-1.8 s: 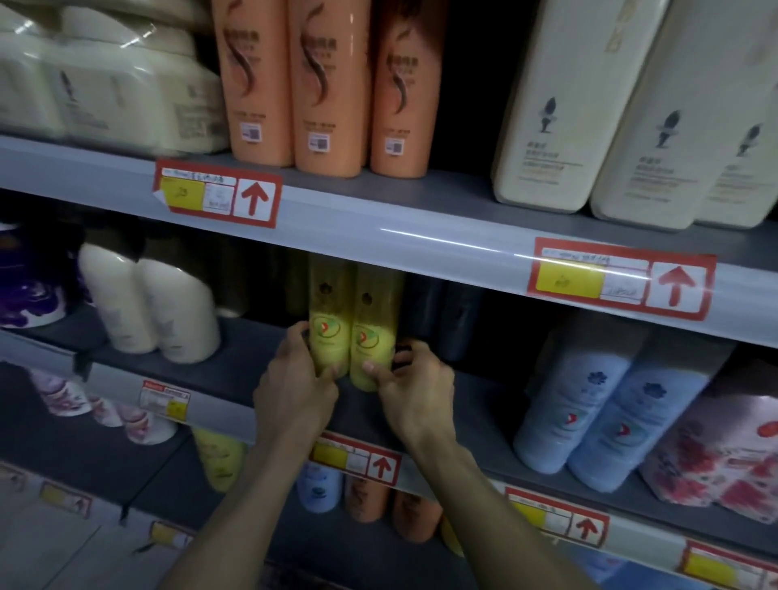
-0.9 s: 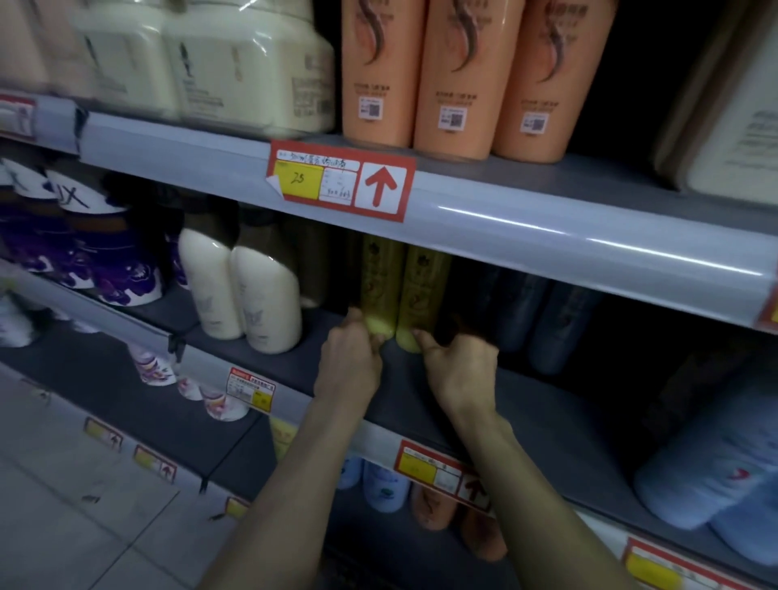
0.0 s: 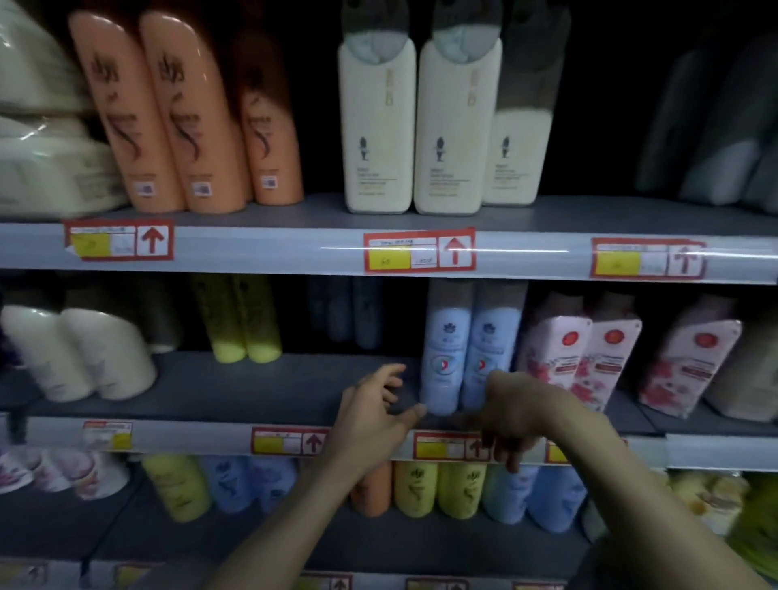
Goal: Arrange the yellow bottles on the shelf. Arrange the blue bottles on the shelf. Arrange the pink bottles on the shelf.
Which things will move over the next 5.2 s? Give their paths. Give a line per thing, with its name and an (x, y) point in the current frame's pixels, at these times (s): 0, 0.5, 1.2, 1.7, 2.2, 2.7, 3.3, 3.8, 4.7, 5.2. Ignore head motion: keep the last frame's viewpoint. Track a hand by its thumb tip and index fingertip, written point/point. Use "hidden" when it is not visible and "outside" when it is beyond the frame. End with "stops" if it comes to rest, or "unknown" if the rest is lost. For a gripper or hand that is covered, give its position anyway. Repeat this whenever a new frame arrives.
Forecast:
tall light blue bottle: (446, 347) (444, 347) (375, 344) (309, 326) (298, 319) stops
tall light blue bottle: (491, 343) (490, 348) (418, 341) (344, 325) (335, 318) stops
pink floral bottle: hidden hidden (457, 322) (457, 322) (457, 322) (457, 322) (457, 322) (457, 322) (454, 325) (438, 333)
left hand: (425, 405)/(403, 363) (456, 394)/(428, 351) (380, 384)/(364, 349) (308, 360)/(294, 337) (300, 343)/(293, 358) (304, 346)/(294, 359) (373, 367)/(377, 378) (441, 368)/(448, 374) (462, 367)/(431, 360) (436, 372)/(420, 354)
right hand: (456, 419)/(491, 433) (475, 393)/(506, 412) (400, 380)/(432, 372) (321, 357)/(366, 367) (323, 342)/(356, 338) (331, 344)/(358, 358) (404, 376)/(416, 384) (492, 404)/(496, 378) (500, 364)/(523, 363) (507, 363)/(526, 359)

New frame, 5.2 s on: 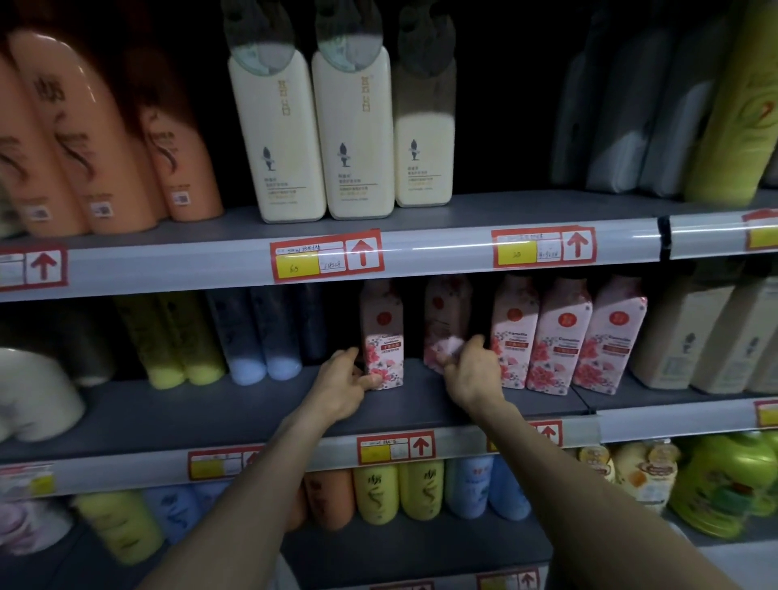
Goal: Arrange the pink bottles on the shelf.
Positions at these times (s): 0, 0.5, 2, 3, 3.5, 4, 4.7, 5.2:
pink floral bottle: (446, 324) (427, 336) (423, 329) (423, 329) (420, 332) (420, 331) (430, 325) (430, 325)
pink floral bottle: (513, 332) (513, 332) (513, 332) (471, 328) (460, 328) (460, 328) (465, 325) (465, 325)
left hand: (380, 375)/(366, 359) (372, 384)/(374, 360) (401, 377)/(409, 380) (424, 383)/(431, 400) (386, 366)/(379, 358) (388, 362)/(381, 358) (483, 368)/(482, 363) (561, 379)/(557, 340)
right hand: (449, 359)/(468, 353) (436, 371)/(434, 362) (520, 374)/(534, 401) (487, 369)/(490, 381) (453, 361)/(460, 355) (455, 360)/(462, 352) (578, 361)/(592, 386) (568, 371)/(570, 380)

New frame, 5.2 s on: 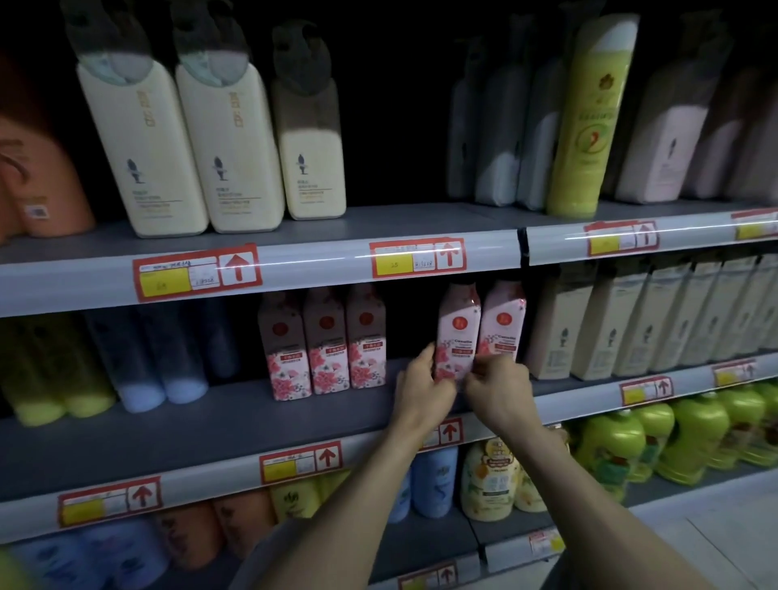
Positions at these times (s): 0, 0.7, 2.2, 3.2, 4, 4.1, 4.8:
pink floral bottle: (457, 335) (301, 372) (277, 372) (277, 372) (283, 363) (283, 362) (279, 369)
pink floral bottle: (501, 326) (501, 326) (498, 333) (327, 365) stops
left hand: (457, 379)/(454, 342) (295, 408)/(296, 386) (477, 389)/(483, 342) (224, 394)/(227, 405) (320, 414)/(295, 384) (317, 411)/(297, 387) (288, 407)/(259, 367)
right hand: (463, 370)/(467, 379) (317, 395)/(329, 406) (491, 361)/(496, 354) (331, 392)/(360, 403) (343, 402)/(365, 370) (340, 399)/(364, 371) (354, 382)/(380, 393)

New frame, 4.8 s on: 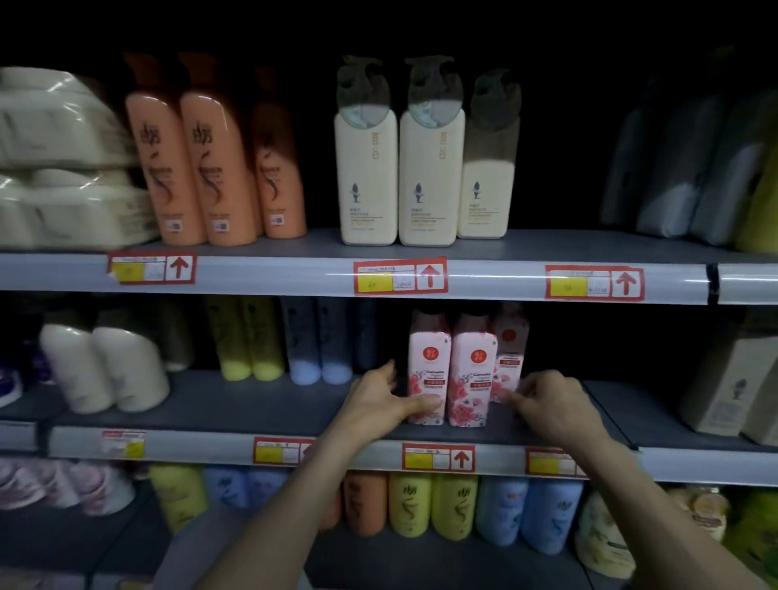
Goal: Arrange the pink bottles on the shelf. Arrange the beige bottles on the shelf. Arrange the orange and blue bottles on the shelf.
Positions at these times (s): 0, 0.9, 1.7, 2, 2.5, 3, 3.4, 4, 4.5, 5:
beige bottle: (75, 361) (75, 361) (84, 347) (94, 346) (87, 345) (101, 361) (101, 361) (101, 361) hidden hidden
beige bottle: (130, 364) (130, 364) (143, 356) (164, 352) (156, 348) (151, 358) stops
left hand: (442, 404)/(408, 363) (284, 377)/(282, 408) (96, 383)/(75, 369) (105, 377)/(79, 363) (102, 387)/(46, 359) (215, 442)/(200, 423) (308, 546)/(314, 531) (353, 537)/(358, 521) (334, 557)/(343, 540) (337, 557)/(346, 542)
right hand: (494, 394)/(518, 409) (275, 408)/(290, 428) (127, 398)/(157, 402) (148, 383)/(173, 390) (148, 377)/(165, 394) (233, 431)/(256, 433) (356, 535)/(359, 547) (507, 545)/(525, 539) (481, 496)/(510, 508) (482, 499)/(519, 524)

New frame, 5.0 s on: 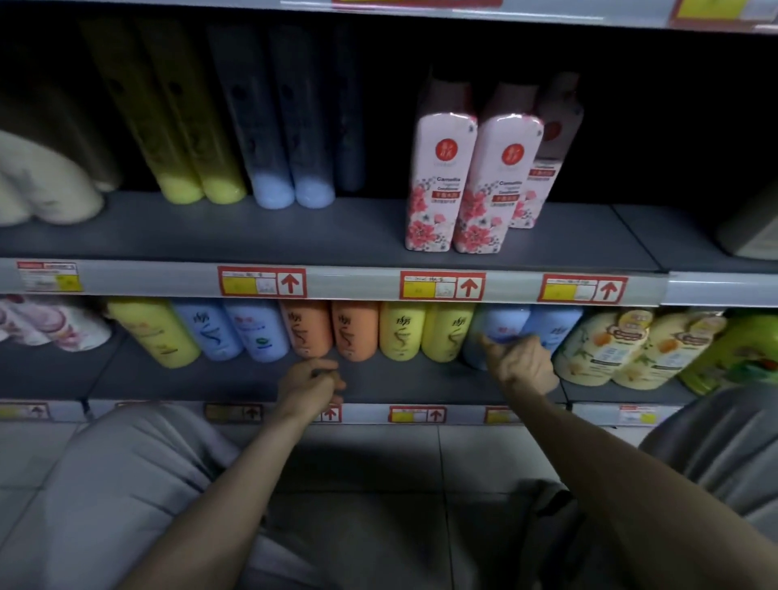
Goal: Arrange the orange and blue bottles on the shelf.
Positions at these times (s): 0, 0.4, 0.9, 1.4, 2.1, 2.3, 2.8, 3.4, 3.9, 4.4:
orange pump bottle: (355, 330) (355, 330) (355, 328) (353, 325) (349, 341) (363, 345) (464, 345) (502, 345) (496, 329) (490, 332)
light blue pump bottle: (495, 335) (494, 336) (494, 347) (492, 344) (495, 351) (503, 353) (563, 365) (569, 368) (569, 370) (550, 356)
left hand: (329, 380)/(338, 368) (331, 376)/(339, 365) (359, 341)/(349, 337) (380, 324)/(345, 319) (371, 369)/(338, 340) (382, 372)/(353, 353) (487, 376)/(436, 351) (513, 384)/(484, 367) (509, 355)/(488, 349) (472, 386)/(477, 378)
right hand: (477, 328)/(511, 348) (473, 317)/(506, 339) (473, 346)/(521, 359) (468, 350)/(517, 343) (470, 374)/(510, 356) (474, 372)/(517, 362) (527, 380)/(571, 377) (531, 389)/(577, 378) (534, 389)/(578, 375) (518, 377)/(560, 365)

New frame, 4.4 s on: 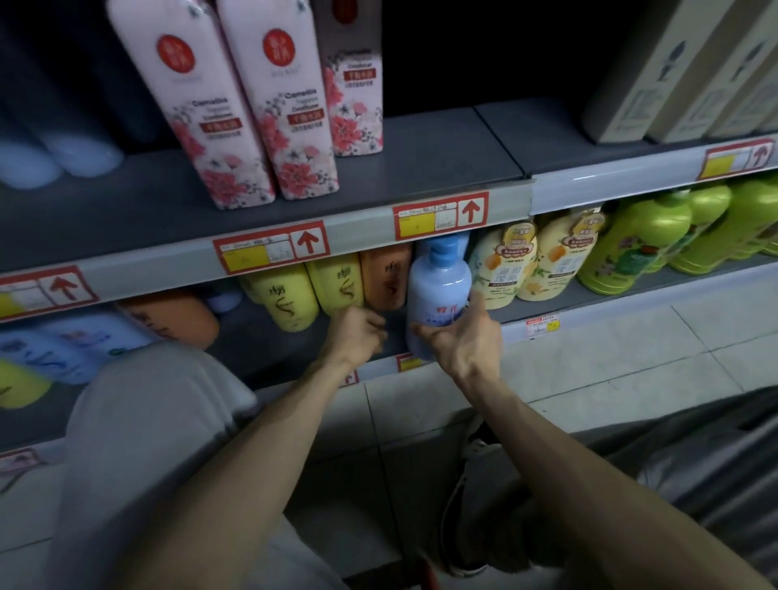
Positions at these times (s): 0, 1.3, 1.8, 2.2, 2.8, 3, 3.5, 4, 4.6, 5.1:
orange pump bottle: (174, 319) (174, 319) (174, 319) (174, 319) (175, 320) (175, 319) (172, 327) (174, 338) (217, 340) (224, 338)
light blue pump bottle: (438, 296) (141, 349) (140, 329) (142, 326) (140, 330) (147, 324) (167, 316) stops
blue bottle with dark blue pump: (445, 242) (445, 242) (445, 242) (445, 242) (445, 242) (445, 242) (445, 242) (445, 242) (440, 269) (442, 271)
left hand: (379, 340)/(384, 330) (226, 376)/(237, 370) (220, 357)/(227, 319) (218, 343)/(224, 315) (189, 334)/(159, 325) (198, 320)/(154, 322) (186, 328)/(161, 345) (199, 350)/(148, 333) (241, 359)/(190, 344) (247, 363)/(192, 339)
right hand: (413, 324)/(457, 300) (256, 353)/(258, 344) (233, 349)/(237, 321) (229, 341)/(241, 312) (214, 351)/(218, 341) (223, 345)/(230, 335) (242, 355)/(239, 355) (284, 346)/(280, 342) (415, 279)/(456, 277) (417, 266)/(469, 264)

